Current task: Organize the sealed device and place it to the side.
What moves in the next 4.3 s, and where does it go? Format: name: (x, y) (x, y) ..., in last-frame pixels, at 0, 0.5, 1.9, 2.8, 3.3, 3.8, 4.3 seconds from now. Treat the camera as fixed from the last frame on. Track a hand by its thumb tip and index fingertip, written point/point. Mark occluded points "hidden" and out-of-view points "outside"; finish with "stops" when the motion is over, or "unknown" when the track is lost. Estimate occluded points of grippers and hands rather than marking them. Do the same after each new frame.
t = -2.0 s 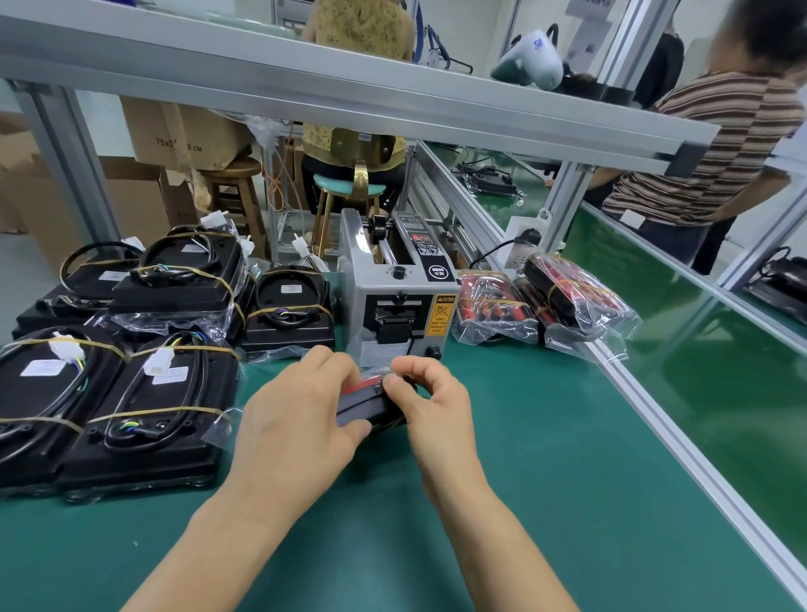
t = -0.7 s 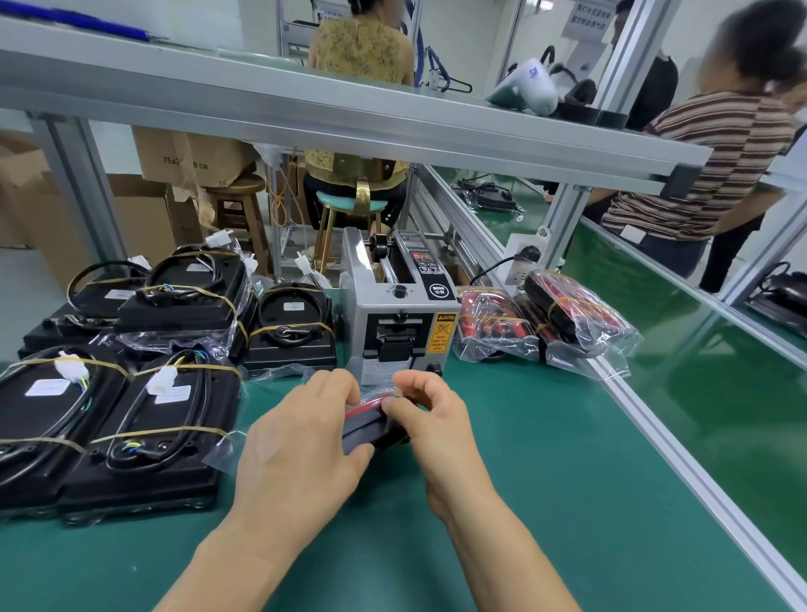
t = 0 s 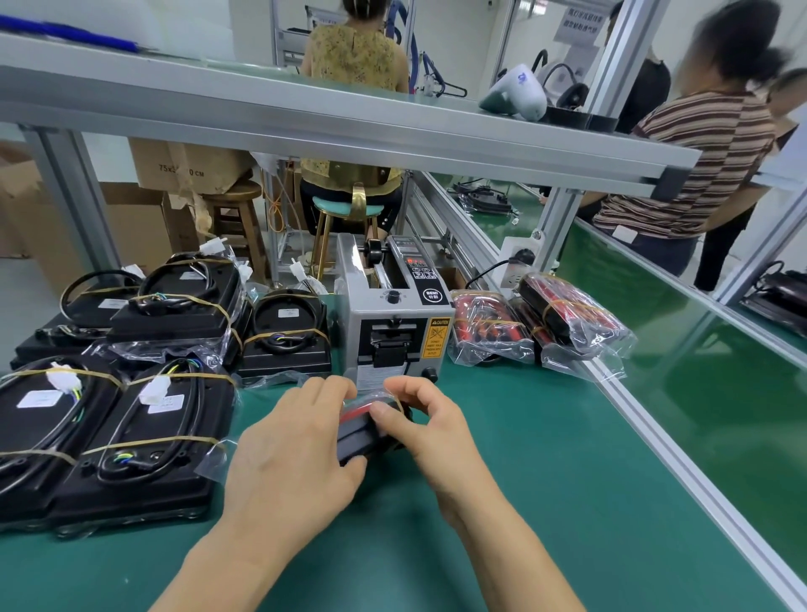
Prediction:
bagged black and red tail light with cable: (353, 433) (349, 417) (305, 356) (292, 296) (103, 217) (65, 297) (74, 295)
left hand: (368, 454)/(357, 391) (357, 462)/(341, 376) (246, 416)/(243, 348) (271, 292)/(255, 296) (30, 226)/(39, 234) (7, 300)/(4, 310) outside
right hand: (362, 418)/(375, 391) (425, 452)/(437, 373) (325, 293)/(368, 238) (382, 384)/(396, 357) (433, 412)/(431, 394) (462, 383)/(460, 368) (430, 387)/(430, 367)

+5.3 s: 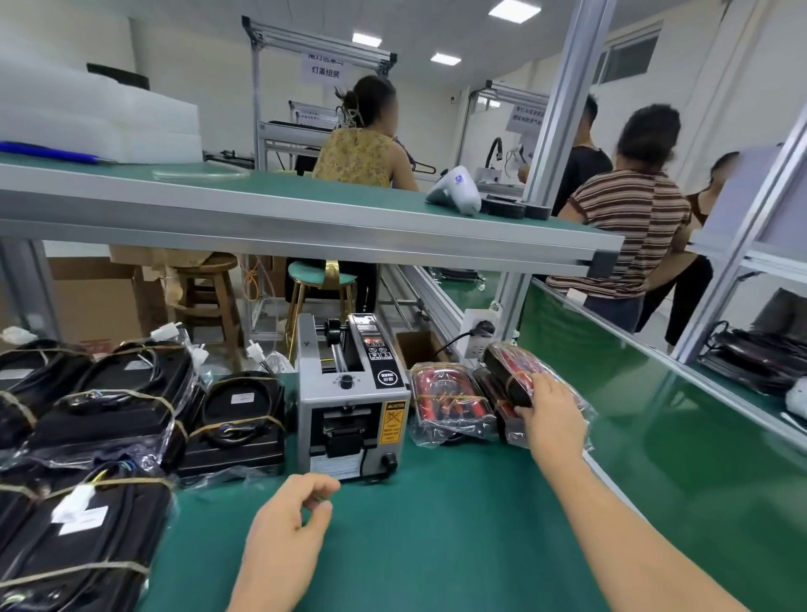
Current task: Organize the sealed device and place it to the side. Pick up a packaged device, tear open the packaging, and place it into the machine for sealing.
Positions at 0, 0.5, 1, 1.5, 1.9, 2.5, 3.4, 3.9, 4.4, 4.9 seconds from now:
bagged black and red tail light with cable: (532, 381) (451, 459) (300, 465) (306, 506) (285, 517) (276, 519) (265, 531) (270, 538) stops
left hand: (324, 513)/(343, 494) (439, 463)/(407, 420) (362, 506)/(291, 433) (324, 558)/(305, 460) (269, 536)/(287, 431) (295, 548)/(288, 467) (269, 583)/(266, 503) (275, 589)/(274, 502) (285, 580)/(275, 489) (287, 577)/(276, 490)
right hand: (523, 410)/(535, 384) (429, 553)/(476, 483) (288, 578)/(345, 426) (315, 447)/(306, 421) (316, 441)/(293, 453) (266, 582)/(284, 462) (354, 457)/(347, 456) (353, 420)/(353, 424) (301, 498)/(293, 499) (304, 520)/(294, 539)

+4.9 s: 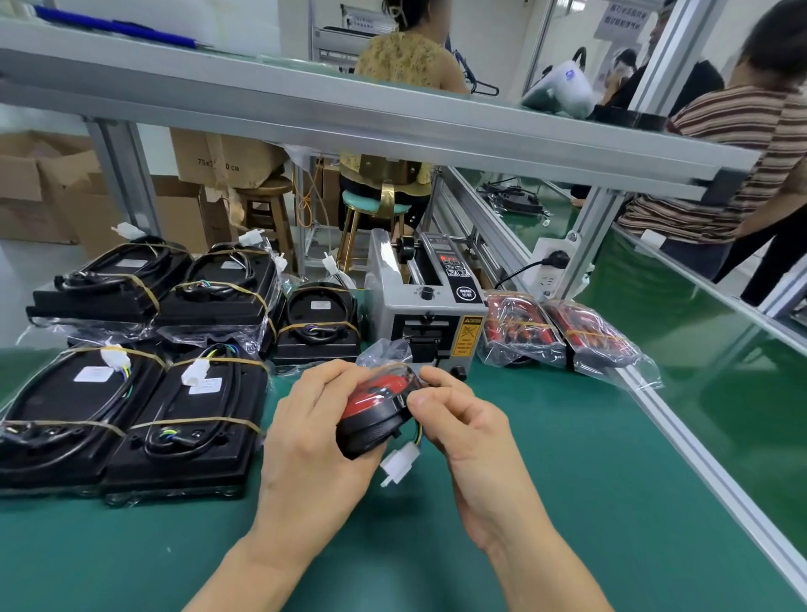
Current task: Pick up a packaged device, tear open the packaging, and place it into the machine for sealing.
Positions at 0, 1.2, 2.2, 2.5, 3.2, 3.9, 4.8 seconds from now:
bagged black and red tail light with cable: (372, 410) (368, 412) (370, 415) (371, 416) (357, 408) (380, 433) (377, 429)
left hand: (382, 447)/(375, 375) (379, 441)/(372, 373) (382, 444)/(372, 381) (381, 445)/(372, 378) (383, 440)/(360, 371) (324, 471)/(327, 382) (360, 466)/(348, 395)
right hand: (404, 400)/(399, 412) (402, 399)/(396, 415) (394, 402)/(400, 424) (413, 399)/(419, 394) (375, 394)/(400, 370) (404, 440)/(402, 377) (426, 334)/(437, 340)

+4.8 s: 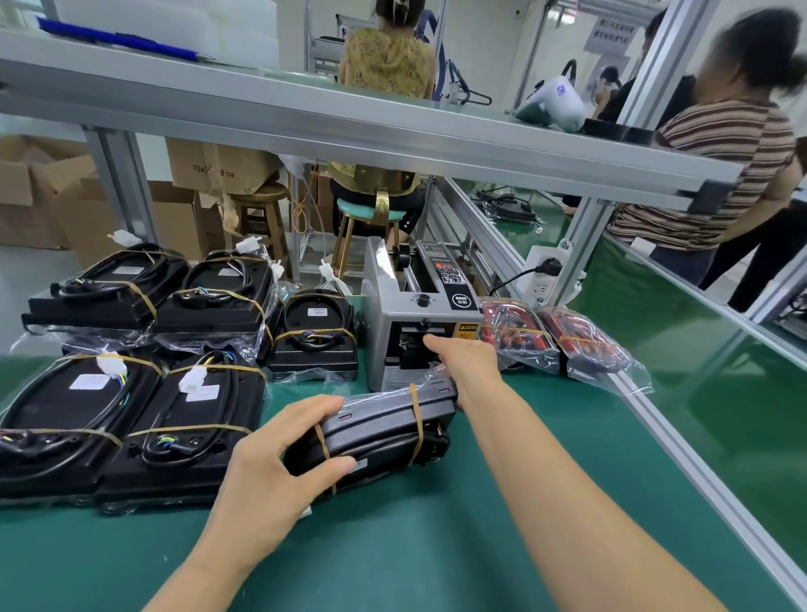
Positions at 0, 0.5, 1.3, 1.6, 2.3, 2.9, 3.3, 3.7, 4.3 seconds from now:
bagged black and red tail light with cable: (376, 435) (372, 433) (369, 442) (370, 442) (370, 443) (370, 443) (368, 444) (366, 447) (355, 455)
left hand: (358, 473)/(347, 402) (356, 471)/(348, 409) (375, 482)/(355, 417) (375, 484)/(357, 420) (375, 486)/(355, 419) (376, 486)/(360, 422) (376, 482)/(358, 420) (374, 487)/(359, 421) (337, 502)/(329, 429)
right hand: (422, 340)/(434, 347) (436, 336)/(440, 340) (359, 437)/(354, 444) (362, 436)/(359, 456) (366, 439)/(367, 460) (369, 440)/(368, 461) (364, 441)/(368, 454) (364, 430)/(383, 415) (415, 413)/(436, 364)

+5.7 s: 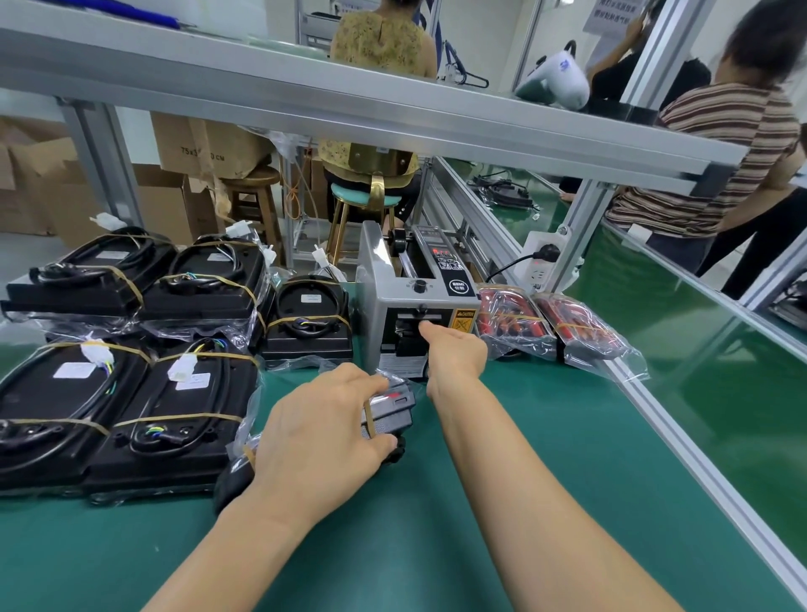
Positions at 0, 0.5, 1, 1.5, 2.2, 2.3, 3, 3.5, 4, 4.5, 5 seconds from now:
bagged black and red tail light with cable: (330, 435) (326, 438) (326, 442) (325, 444) (325, 445) (325, 445) (329, 442) (376, 424) (371, 423) (365, 427) (341, 376)
left hand: (397, 429)/(393, 371) (403, 411)/(388, 366) (405, 414)/(386, 372) (406, 415)/(388, 376) (402, 416)/(389, 377) (404, 419)/(389, 378) (396, 433)/(389, 379) (351, 429)/(337, 355) (391, 431)/(389, 333) (355, 445)/(386, 353) (346, 433)/(347, 348)
right hand: (418, 325)/(424, 328) (404, 382)/(393, 381) (402, 395)/(396, 403) (402, 398)/(399, 403) (413, 399)/(420, 390) (423, 397)/(426, 388) (409, 386)/(409, 380) (416, 338)/(410, 330) (391, 321)/(375, 346) (396, 349)/(395, 353) (429, 333)/(424, 331)

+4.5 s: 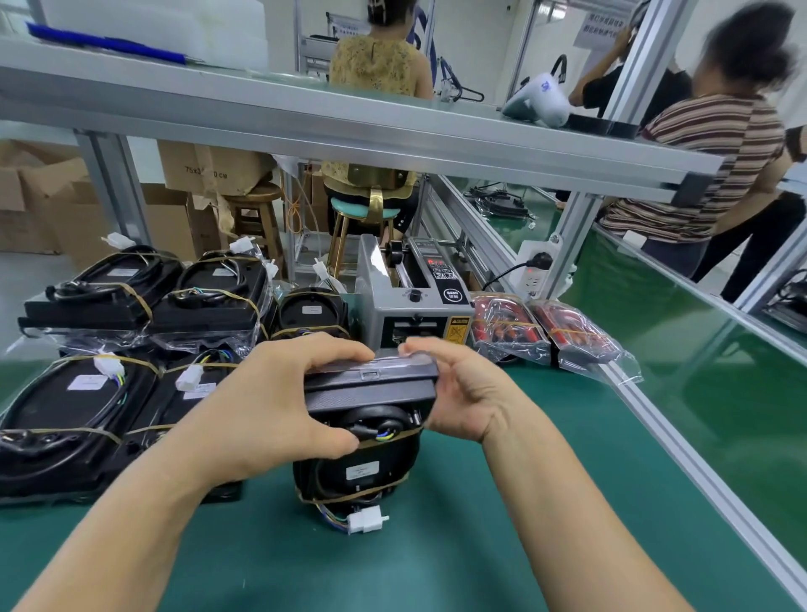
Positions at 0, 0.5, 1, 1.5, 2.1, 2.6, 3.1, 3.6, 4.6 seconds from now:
bagged black and red tail light with cable: (363, 429) (340, 381) (341, 378) (344, 373) (340, 374) (341, 375) (340, 378) (331, 381) (369, 437)
left hand: (353, 445)/(381, 358) (345, 436)/(345, 355) (349, 434)/(347, 356) (359, 428)/(353, 349) (354, 428)/(347, 351) (352, 427)/(345, 354) (353, 427)/(346, 357) (348, 437)/(337, 360) (359, 448)/(345, 355)
right hand: (392, 355)/(391, 360) (426, 340)/(421, 339) (415, 333)/(421, 339) (363, 372)/(357, 381) (356, 367)/(351, 376) (352, 365)/(351, 381) (340, 363)/(373, 342) (339, 357)/(370, 323) (393, 461)/(385, 400)

